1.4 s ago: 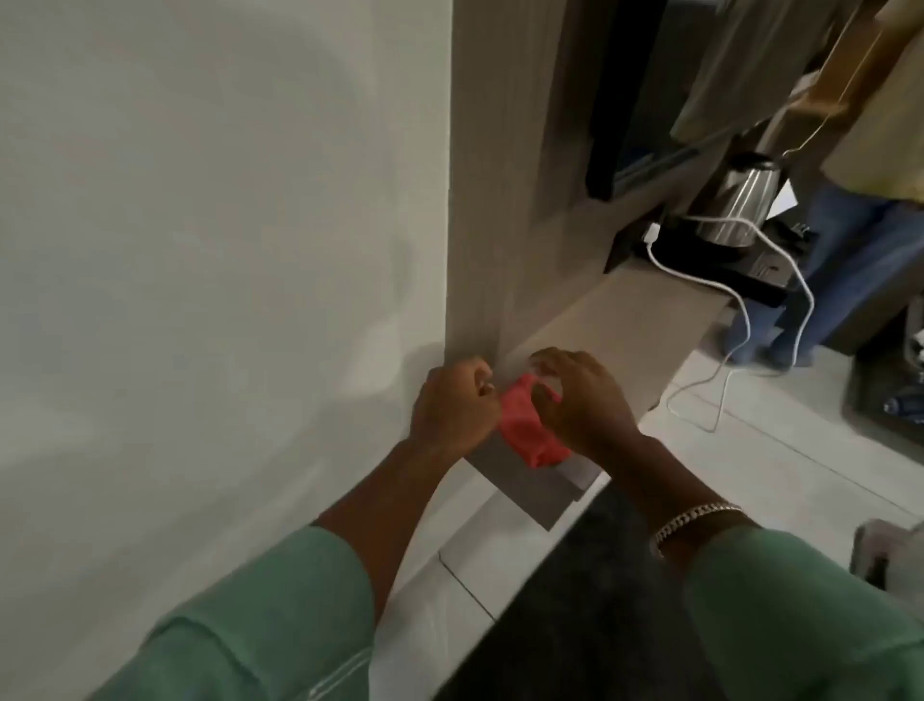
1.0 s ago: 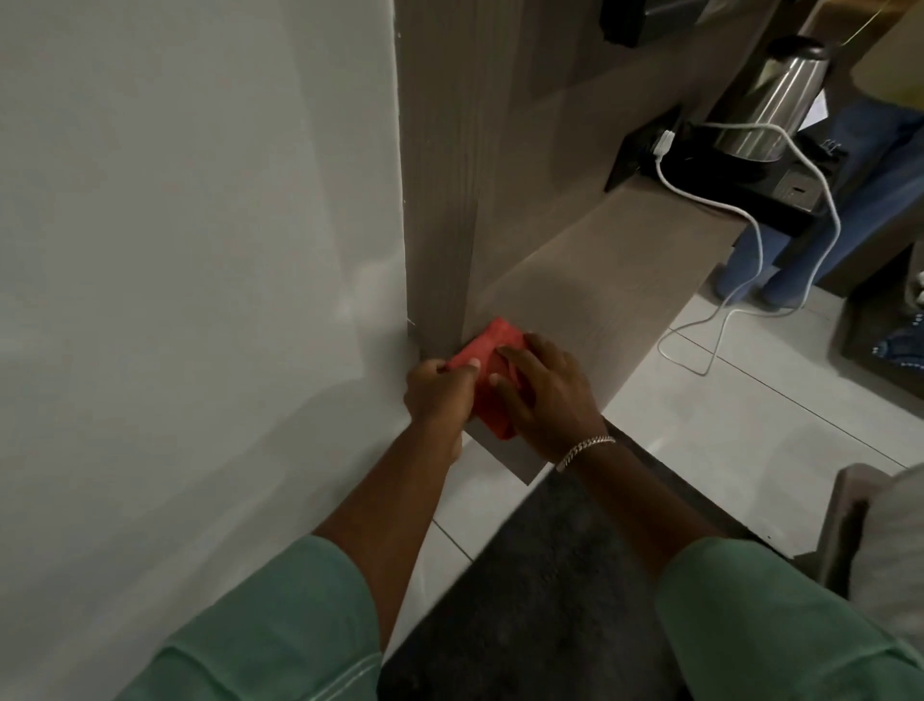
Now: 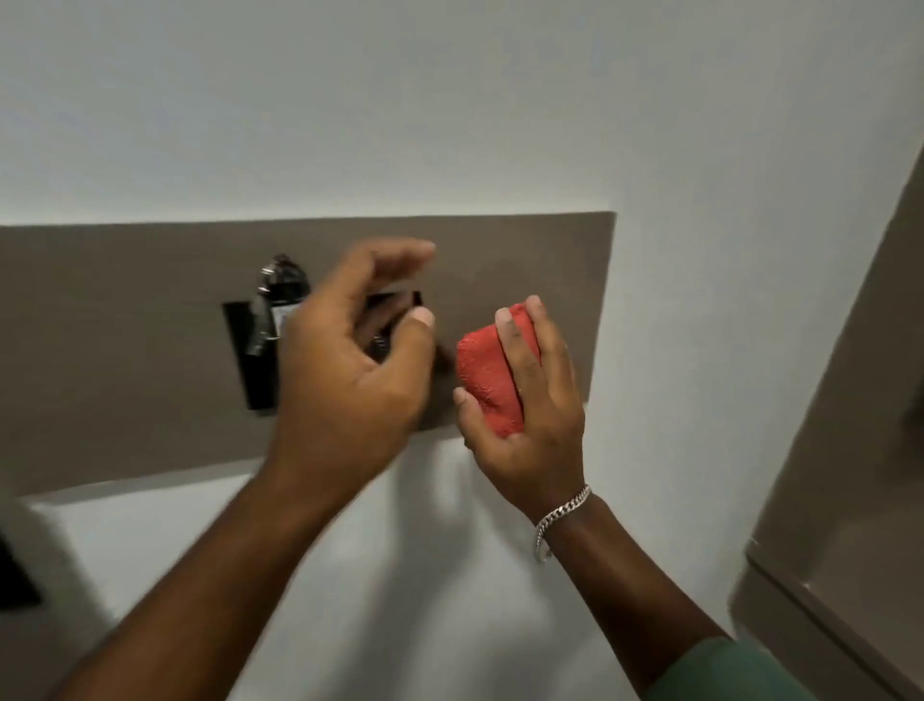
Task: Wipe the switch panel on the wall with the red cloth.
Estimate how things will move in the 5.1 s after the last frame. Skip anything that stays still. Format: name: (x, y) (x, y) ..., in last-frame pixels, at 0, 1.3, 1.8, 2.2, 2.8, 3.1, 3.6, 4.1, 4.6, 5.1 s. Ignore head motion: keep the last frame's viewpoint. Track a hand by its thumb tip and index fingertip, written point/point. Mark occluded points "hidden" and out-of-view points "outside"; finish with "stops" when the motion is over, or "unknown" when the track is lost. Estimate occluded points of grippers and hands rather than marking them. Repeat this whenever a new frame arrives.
red cloth: (495, 370) (354, 313) (366, 315) (347, 329) (355, 329) (377, 352) (263, 363) (300, 358) (280, 356) (315, 363)
left hand: (411, 305)/(426, 253) (204, 328)/(155, 228) (199, 332)/(148, 230) (201, 330)/(148, 228) (204, 328)/(150, 228) (204, 328)/(150, 229) (203, 330)/(147, 229) (190, 337)/(156, 230) (237, 374)/(190, 283) (306, 366)/(265, 349)
right hand: (464, 386)/(507, 313) (358, 310)/(381, 261) (370, 300)/(403, 256) (357, 327)/(391, 277) (362, 318)/(406, 276) (368, 363)/(395, 311) (255, 374)/(297, 311) (285, 357)/(329, 290) (263, 391)/(282, 300) (321, 383)/(328, 279)

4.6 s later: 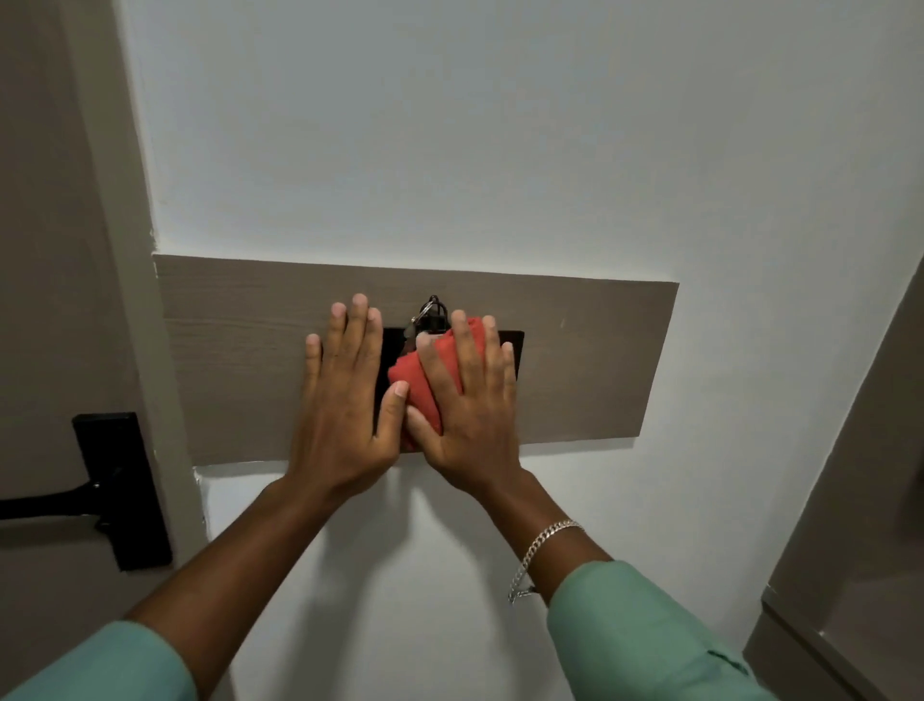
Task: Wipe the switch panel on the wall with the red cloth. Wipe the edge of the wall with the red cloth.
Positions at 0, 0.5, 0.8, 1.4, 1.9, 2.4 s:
red cloth: (433, 373) (453, 380) (470, 379) (514, 418) (725, 496) (888, 659)
left hand: (401, 383)/(369, 312) (445, 383)/(416, 366) (455, 386)/(439, 360) (492, 432)/(482, 405) (729, 491)/(723, 480) (855, 648)/(831, 635)
right hand: (404, 399)/(429, 331) (444, 397)/(464, 317) (455, 391)/(473, 314) (494, 450)/(523, 368) (739, 515)/(749, 504) (912, 664)/(923, 680)

